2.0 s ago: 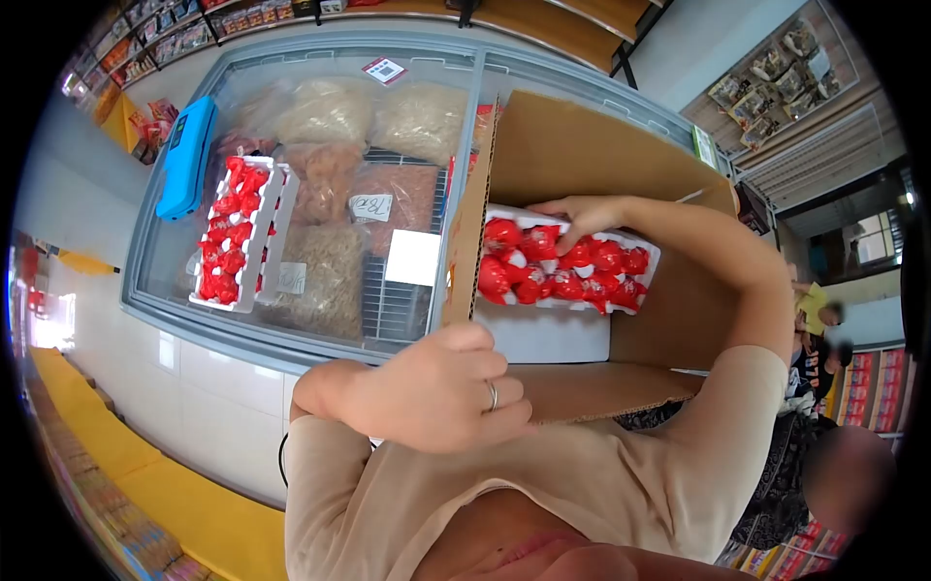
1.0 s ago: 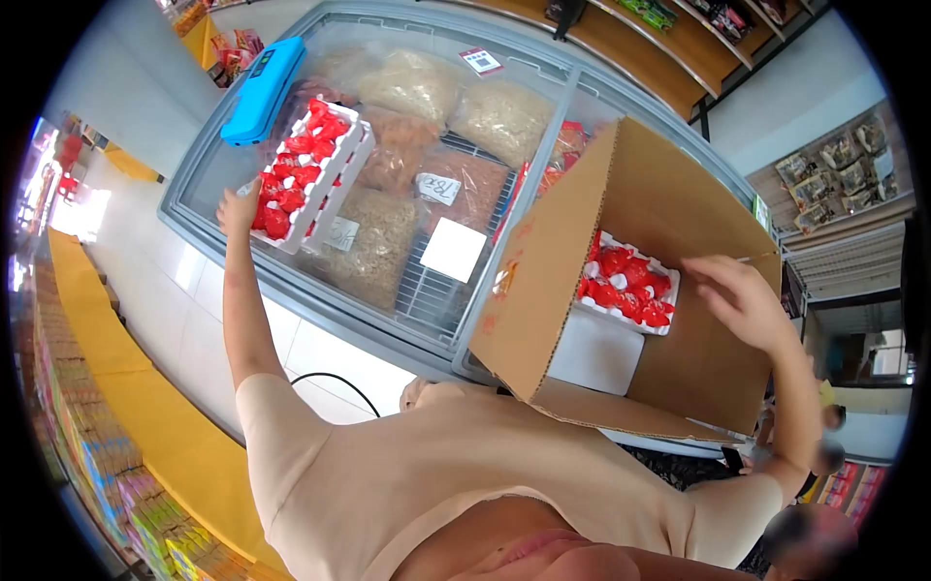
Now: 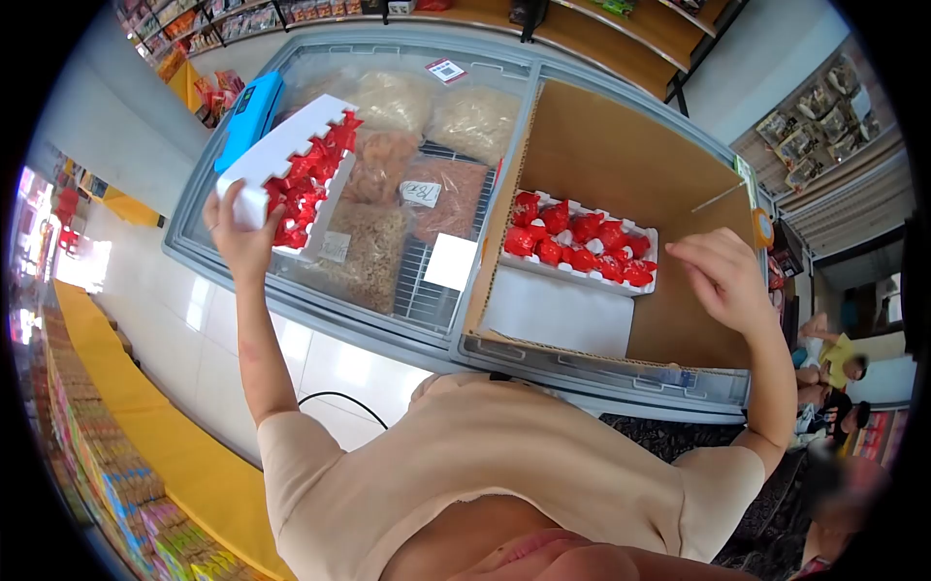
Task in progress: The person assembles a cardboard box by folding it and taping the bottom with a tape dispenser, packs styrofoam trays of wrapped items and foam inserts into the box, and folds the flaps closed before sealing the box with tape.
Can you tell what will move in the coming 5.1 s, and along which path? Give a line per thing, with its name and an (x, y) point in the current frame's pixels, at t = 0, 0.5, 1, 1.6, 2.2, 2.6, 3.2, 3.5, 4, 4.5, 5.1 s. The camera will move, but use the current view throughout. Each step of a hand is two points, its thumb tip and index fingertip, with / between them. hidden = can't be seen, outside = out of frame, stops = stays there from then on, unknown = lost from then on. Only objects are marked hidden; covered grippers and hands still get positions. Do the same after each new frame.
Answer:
foam tray of red wrapped items: (288, 160) (569, 143) (669, 184) (594, 310) (576, 312) stops
foam tray of red wrapped items: (308, 218) (308, 218) (308, 218) (308, 218) (308, 218) (308, 218) (311, 189) (322, 190) hidden hidden (328, 197)
white foam lid: hidden hidden hidden hidden hidden hidden hidden (738, 292) (725, 288) (769, 271) (757, 202)
white foam lid: hidden hidden hidden hidden hidden hidden hidden (743, 318) (734, 308) (754, 287) (670, 181)
right hand: (694, 265)/(679, 249) (725, 128)/(801, 6) (748, 245)/(780, 143) (609, 314)/(586, 288) (587, 316)/(594, 279) (594, 325)/(573, 300) (787, 333)/(786, 321) (712, 362)/(717, 355) (737, 308)/(744, 317) (772, 301)/(763, 297) (843, 204)/(826, 147)

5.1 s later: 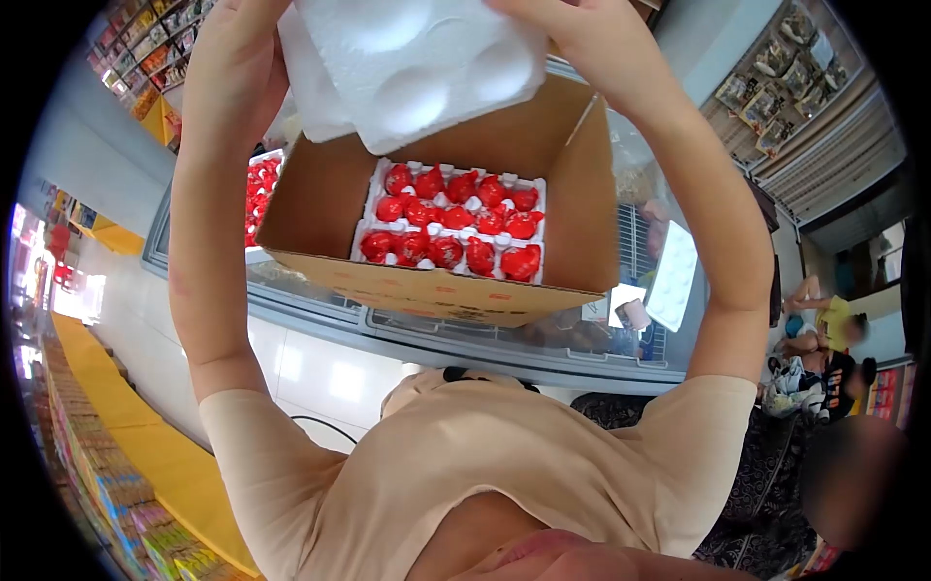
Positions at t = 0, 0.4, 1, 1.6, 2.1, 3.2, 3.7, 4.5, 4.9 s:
brown cardboard box: (444, 218) (444, 218) (444, 218) (444, 218) (444, 218) (445, 190) stops
white foam lid: (429, 58) (484, 24) (435, 163) (433, 179) (444, 185) stops
white foam lid: (320, 87) (216, 58) (137, 254) (168, 259) (152, 233) (370, 142) (372, 224) (420, 255) (424, 249)
left hand: outside (125, 84)/(137, 58) (138, 289)/(142, 274) (167, 292)/(173, 276) (147, 275)/(147, 255) (286, 283)/(280, 272) (290, 279)/(279, 268) (290, 277)/(283, 265) (230, 237)/(222, 216)
right hand: outside outside (545, 169)/(464, 156) (457, 223)/(428, 181) (403, 141)/(394, 122) (468, 186)/(431, 134) (458, 245)/(411, 199) (443, 293)/(454, 272) (442, 291)/(450, 276)

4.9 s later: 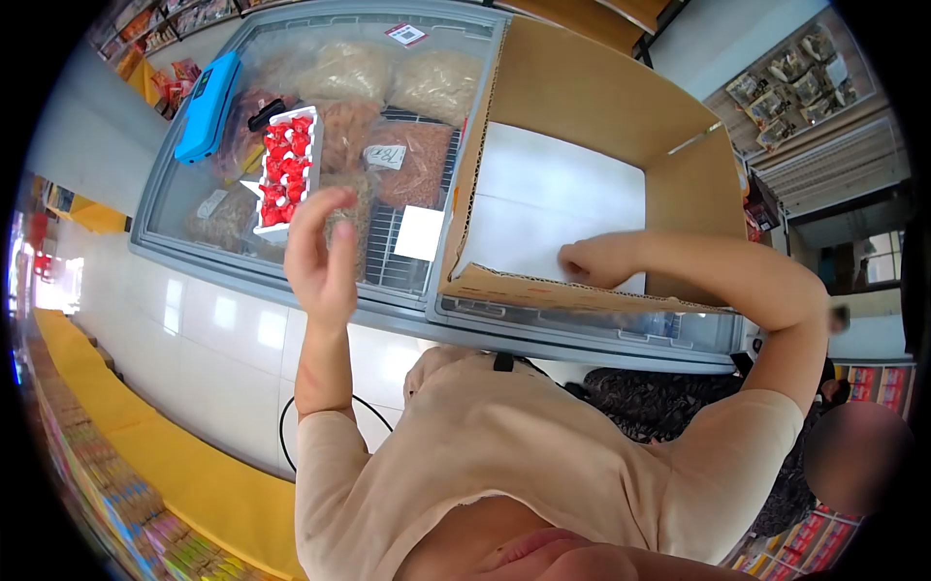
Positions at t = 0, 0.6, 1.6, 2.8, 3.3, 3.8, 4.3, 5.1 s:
brown cardboard box: (589, 174) (589, 174) (589, 174) (589, 174) (589, 174) (589, 174) (589, 174) (569, 184)
foam tray of red wrapped items: (287, 170) (287, 170) (300, 170) hidden (316, 197) outside (831, 187) (739, 127)
left hand: (352, 232)/(344, 200) (338, 221)/(334, 203) (290, 205)/(289, 198) (395, 240)/(390, 233) (287, 249)/(298, 235) outside (815, 118)/(832, 161) (513, 294)/(501, 268)
right hand: (580, 292)/(574, 273) (549, 222)/(549, 163) (732, 280)/(735, 250) (740, 281)/(728, 251) (770, 267)/(757, 234) unknown

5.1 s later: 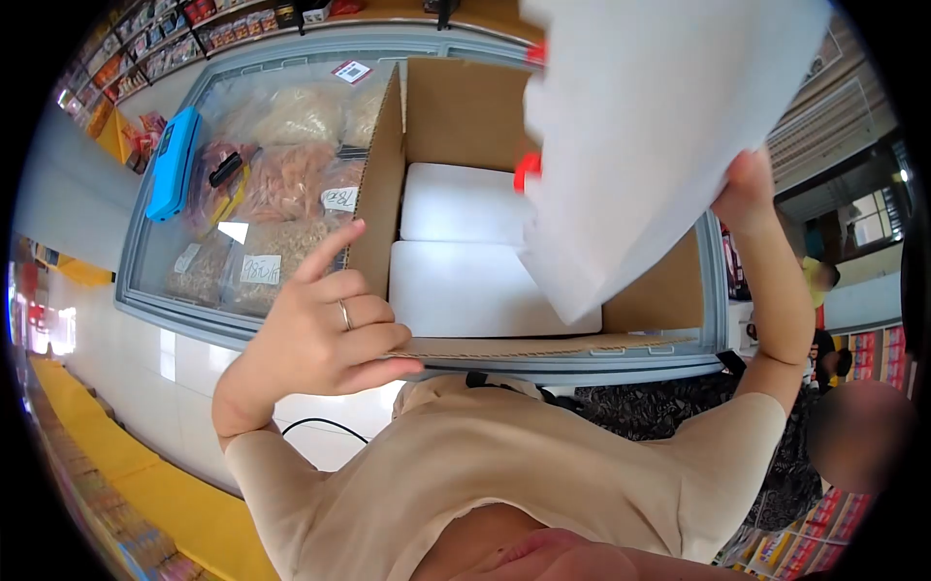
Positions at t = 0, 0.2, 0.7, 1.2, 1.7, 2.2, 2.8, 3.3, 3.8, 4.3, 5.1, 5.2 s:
brown cardboard box: (502, 218) (508, 240) (529, 225) (522, 239) (512, 250) (522, 269) (499, 248) (499, 229) (508, 216) (498, 232) stops
foam tray of red wrapped items: (655, 138) (519, 148) (498, 223) (497, 220) (495, 215) (558, 251) (558, 251) (558, 251) (558, 251) hidden hidden hidden
left hand: (409, 362)/(393, 340) (402, 354)/(375, 334) (401, 344)/(365, 314) (415, 349)/(381, 321) (349, 140)/(367, 102) (492, 225)/(498, 173) (517, 228)/(533, 185) (543, 261)/(570, 234) (509, 375)/(559, 314) (506, 349)/(547, 291) (538, 382)/(556, 334) (546, 362)/(560, 325)
right hand: (742, 147)/(683, 80) (597, 193)/(572, 115) (501, 201)/(493, 202) (504, 195)/(497, 187) (546, 338)/(508, 288) (699, 244)/(689, 211) (568, 266)/(556, 228) (592, 356)/(589, 333) (572, 285)/(548, 251) (552, 254)/(543, 228) (489, 136)/(494, 146) (487, 136)/(494, 145)

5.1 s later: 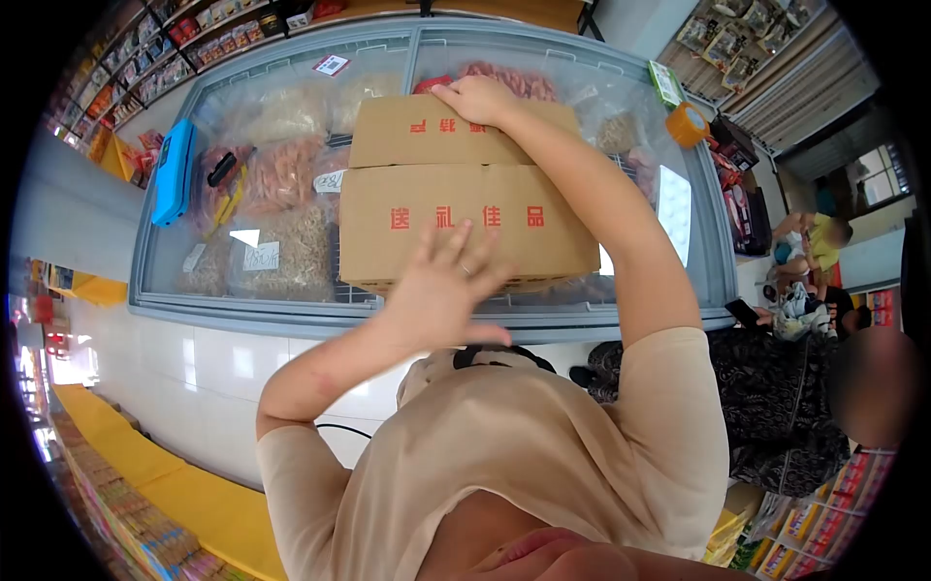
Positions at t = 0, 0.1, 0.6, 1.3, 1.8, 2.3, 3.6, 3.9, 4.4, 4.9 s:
brown cardboard box: (468, 189) (465, 189) (456, 196) (461, 197) (450, 193) (460, 208) (497, 210) stops
red tape dispenser: (598, 199) (598, 199) (598, 199) (598, 199) (591, 198) (487, 103) (407, 124) (451, 123) (426, 130) (441, 128)
left hand: (496, 314)/(507, 259) (508, 296)/(516, 254) (398, 179)/(403, 153) (383, 154)/(384, 136) (378, 160)/(382, 146) (372, 161)/(377, 149) (297, 141)/(311, 141) (243, 197)/(254, 204) (378, 211)/(378, 222) (375, 191)/(376, 187)
right hand: (437, 92)/(449, 103) (435, 92)/(448, 102) (452, 100)/(467, 109) (631, 128)/(604, 108) (579, 222)/(591, 197) (500, 47)/(497, 82) (407, 91)/(436, 113) (445, 96)/(477, 113) (423, 102)/(462, 114) (433, 97)/(469, 110)

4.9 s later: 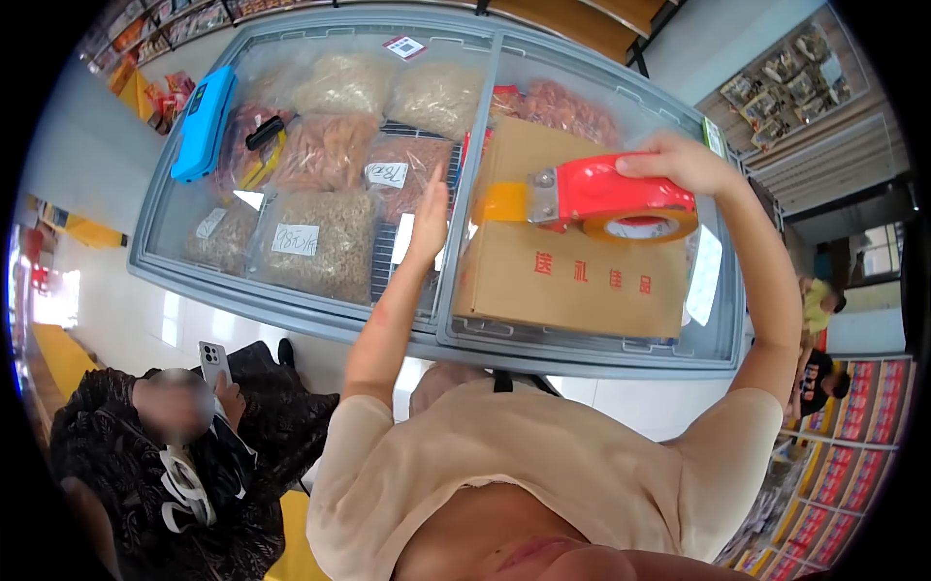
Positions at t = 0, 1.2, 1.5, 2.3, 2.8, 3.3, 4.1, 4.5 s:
brown cardboard box: (572, 240) (607, 242) (612, 248) (677, 268) stops
red tape dispenser: (618, 198) (701, 271) (655, 284) (726, 281) (710, 353) (723, 312) (710, 262) (684, 247)
left hand: (466, 207)/(460, 200) (509, 257)/(510, 158) (523, 262)/(520, 164) (655, 253)/(622, 208) (702, 338)/(705, 328) (582, 247)/(578, 244) (511, 224)/(497, 218) (523, 169)/(504, 162)
right hand: (621, 165)/(635, 183) (719, 262)/(708, 266) (670, 277)/(664, 277) (751, 291)/(739, 281) (748, 383)/(750, 347) (753, 322)/(743, 308) (737, 248)/(727, 262) (706, 234)/(699, 244)

